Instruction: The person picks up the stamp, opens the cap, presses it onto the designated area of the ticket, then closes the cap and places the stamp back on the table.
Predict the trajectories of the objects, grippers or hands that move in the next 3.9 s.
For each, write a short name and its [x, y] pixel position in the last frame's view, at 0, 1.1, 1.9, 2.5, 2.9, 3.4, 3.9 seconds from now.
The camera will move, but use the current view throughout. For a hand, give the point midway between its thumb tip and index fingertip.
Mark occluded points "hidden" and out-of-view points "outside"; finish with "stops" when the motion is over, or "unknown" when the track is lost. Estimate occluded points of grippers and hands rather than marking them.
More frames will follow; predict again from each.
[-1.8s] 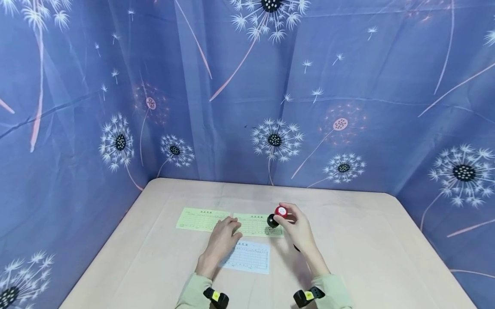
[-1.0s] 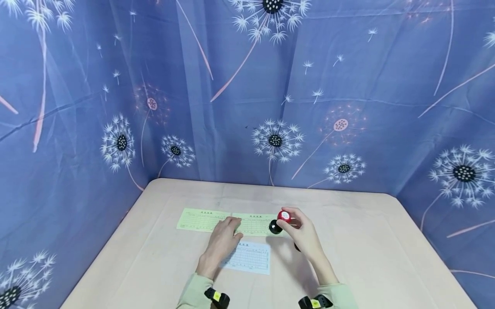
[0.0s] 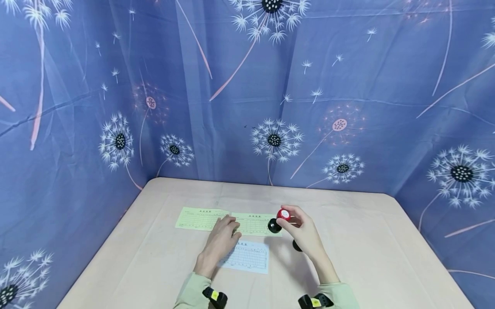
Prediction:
red and black stamp: [280, 220] [279, 221] [277, 223] [275, 224] [271, 225] stops
left hand: [243, 228] [231, 228] [223, 247] [225, 252] stops
right hand: [282, 213] [280, 214] [279, 216] [276, 217] [272, 219] stops

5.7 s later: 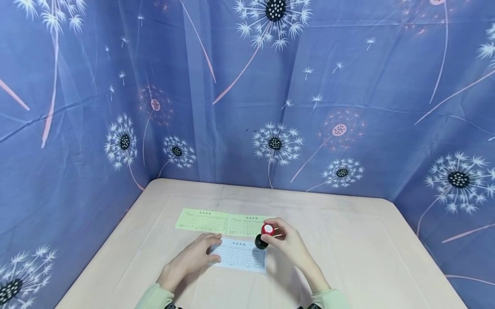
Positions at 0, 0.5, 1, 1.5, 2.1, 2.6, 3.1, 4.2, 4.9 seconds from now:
red and black stamp: [265, 235] [262, 238] [260, 241] [257, 245] [255, 248] stops
right hand: [265, 230] [262, 234] [260, 237] [257, 241] [254, 245] stops

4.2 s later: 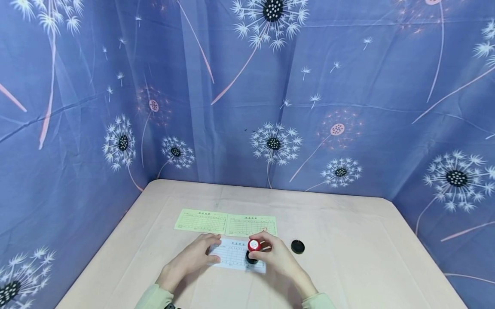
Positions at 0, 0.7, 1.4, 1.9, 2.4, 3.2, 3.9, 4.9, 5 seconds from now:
right hand: [251, 248] [252, 248] [251, 249] [251, 249] [252, 249] [252, 250] [252, 249] [255, 242] [257, 239]

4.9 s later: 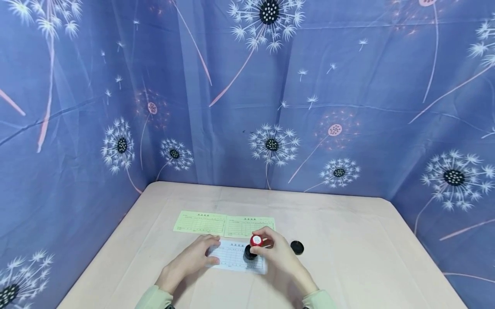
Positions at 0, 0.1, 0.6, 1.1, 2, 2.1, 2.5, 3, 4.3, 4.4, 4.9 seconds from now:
red and black stamp: [254, 245] [255, 243] [260, 240] [261, 243] [262, 242] [262, 242] [262, 243] [262, 243] [264, 242] [264, 241] [261, 239]
left hand: [223, 253] [223, 253] [223, 253] [222, 254] [207, 235] [204, 232] [193, 223] stops
right hand: [253, 243] [256, 239] [262, 235] [260, 239] [263, 238] [263, 238] [263, 239] [263, 239] [266, 238] [266, 237] [262, 236]

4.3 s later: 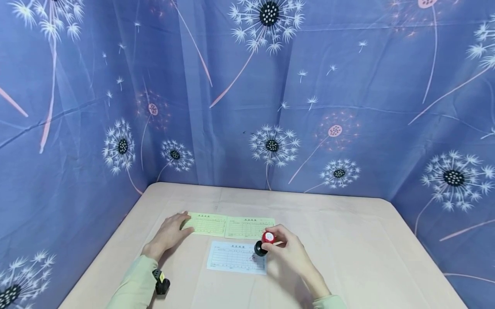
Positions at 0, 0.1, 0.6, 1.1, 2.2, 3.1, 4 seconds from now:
red and black stamp: [265, 242] [265, 242] [261, 240] [258, 238] [252, 235] [243, 230] [235, 223]
right hand: [266, 238] [266, 238] [262, 236] [258, 233] [253, 232] [243, 227] [234, 220]

